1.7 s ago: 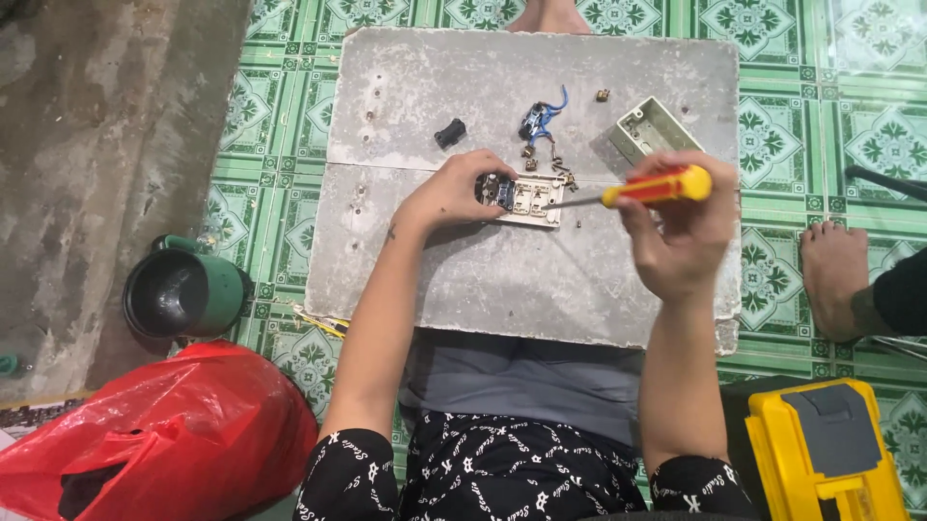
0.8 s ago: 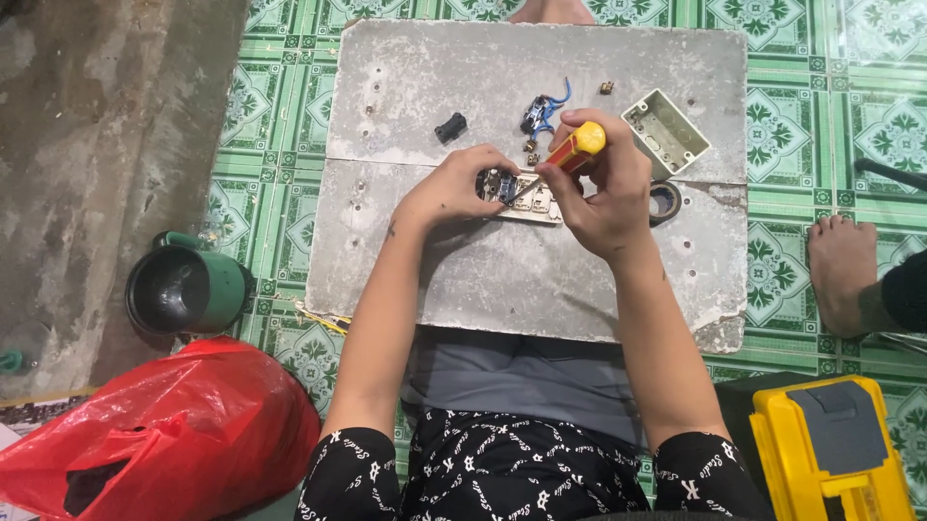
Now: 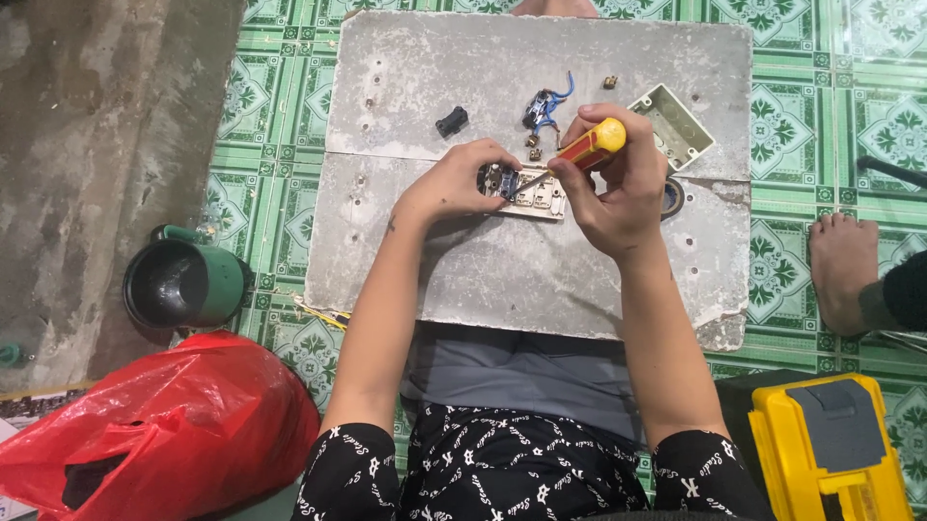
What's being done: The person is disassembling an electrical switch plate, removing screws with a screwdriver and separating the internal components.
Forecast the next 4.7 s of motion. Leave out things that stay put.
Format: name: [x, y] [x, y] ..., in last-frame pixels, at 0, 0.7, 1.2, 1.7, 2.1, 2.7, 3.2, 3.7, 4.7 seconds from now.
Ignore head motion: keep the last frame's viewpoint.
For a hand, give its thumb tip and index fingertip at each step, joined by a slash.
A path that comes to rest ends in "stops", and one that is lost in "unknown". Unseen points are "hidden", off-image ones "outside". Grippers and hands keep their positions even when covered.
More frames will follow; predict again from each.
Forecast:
red and yellow screwdriver: [574, 153] [564, 155] [551, 141] [535, 126] [515, 134] [528, 125] [537, 129] [529, 148] [542, 144]
right hand: [554, 154]/[588, 110] [541, 156]/[589, 96] [520, 135]/[543, 100] [509, 124]/[517, 83] [494, 120]/[481, 83] [512, 103]/[499, 67] [529, 113]/[518, 71] [510, 150]/[509, 111] [529, 143]/[535, 108]

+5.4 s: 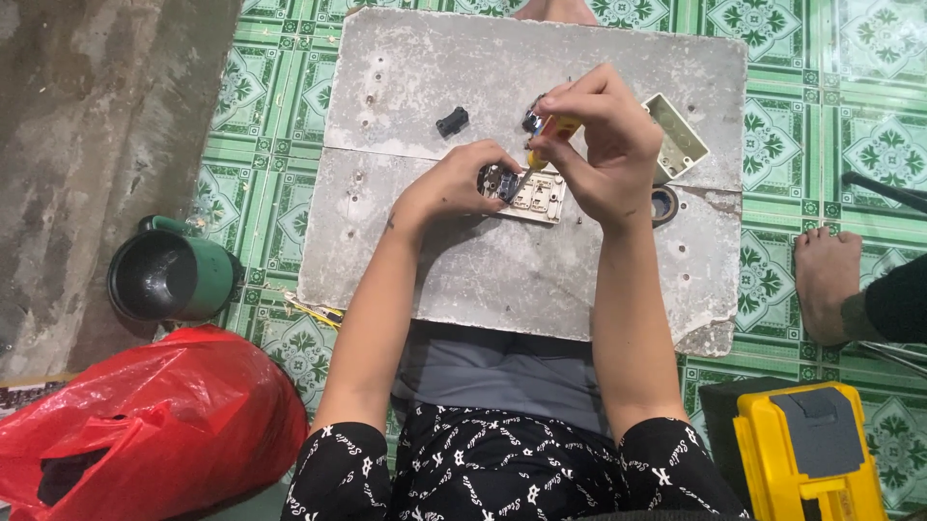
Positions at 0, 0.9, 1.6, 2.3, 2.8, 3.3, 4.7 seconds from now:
right hand: [530, 136]/[546, 106] [538, 135]/[556, 98] [567, 116]/[550, 86] [570, 112]/[558, 77] [570, 111]/[566, 82] [562, 112]/[558, 85] [560, 112]/[558, 88]

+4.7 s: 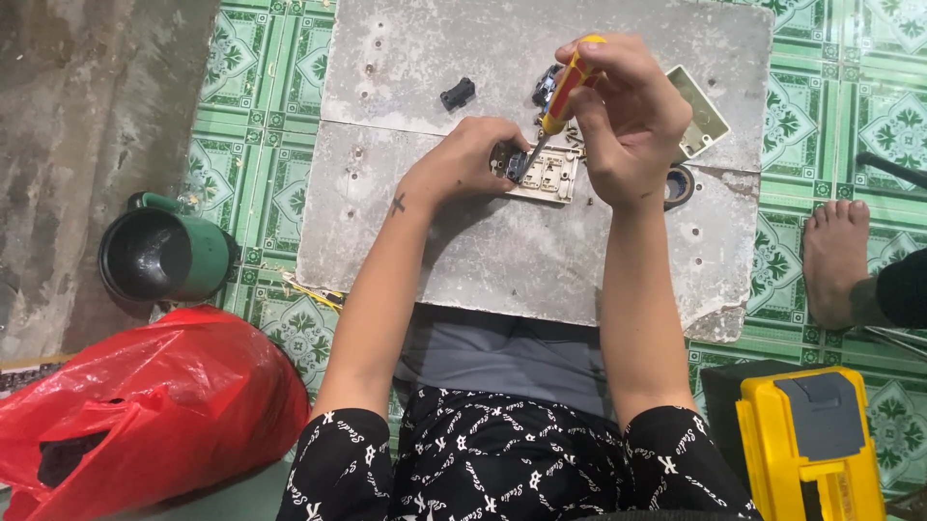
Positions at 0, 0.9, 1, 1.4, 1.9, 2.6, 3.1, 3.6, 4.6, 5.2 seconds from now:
red and yellow screwdriver: [559, 107] [553, 118] [554, 117] [547, 112] [552, 118] [558, 122] [551, 121] [550, 125] [563, 117] [564, 115]
right hand: [581, 82]/[581, 55] [577, 113]/[558, 66] [591, 84]/[562, 67] [539, 108]/[550, 77] [551, 100]/[557, 78] [592, 94]/[560, 82] [575, 96]/[545, 82] [555, 114]/[538, 106] [603, 92]/[569, 69] [595, 93]/[587, 52]

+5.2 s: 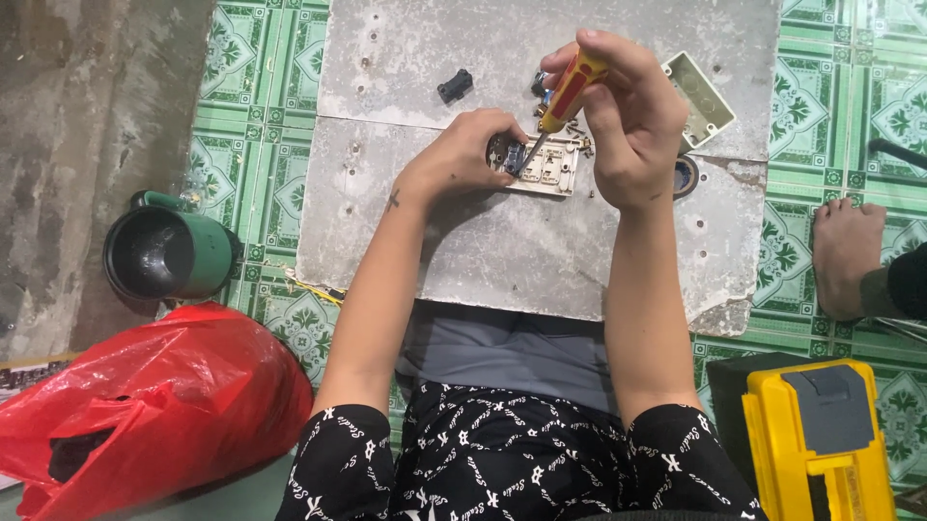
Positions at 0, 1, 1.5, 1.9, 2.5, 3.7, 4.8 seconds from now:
red and yellow screwdriver: [561, 107] [576, 110] [573, 111] [580, 108] [715, 149] [620, 179] [621, 173]
right hand: [593, 83]/[583, 41] [601, 86]/[605, 56] [591, 86]/[592, 58] [606, 83]/[608, 56] [765, 155]/[817, 158] [626, 218]/[631, 211] [523, 184]/[526, 167]

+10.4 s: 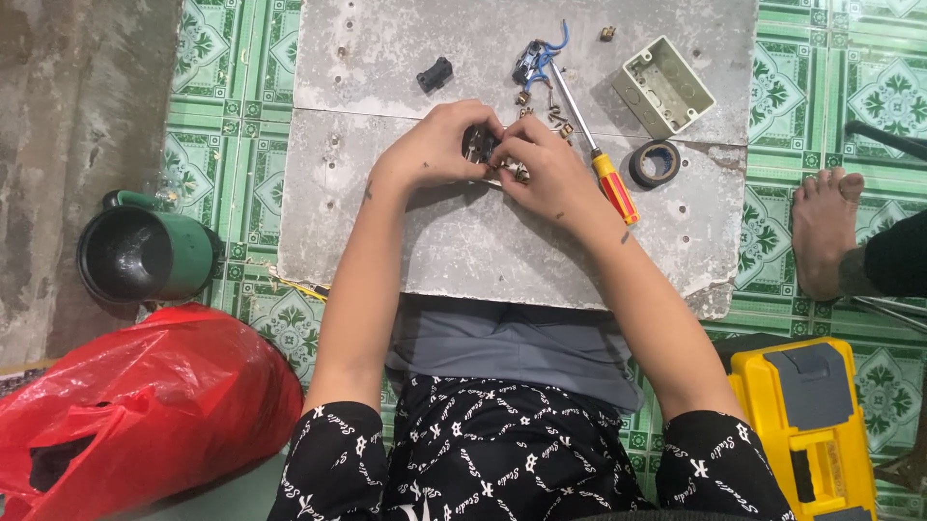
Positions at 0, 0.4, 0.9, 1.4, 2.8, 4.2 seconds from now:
right hand: [503, 173]/[497, 164] [503, 175]/[498, 164] [502, 173]/[506, 167] [501, 172]/[507, 166] [516, 205]/[513, 147] [524, 192]/[511, 154]

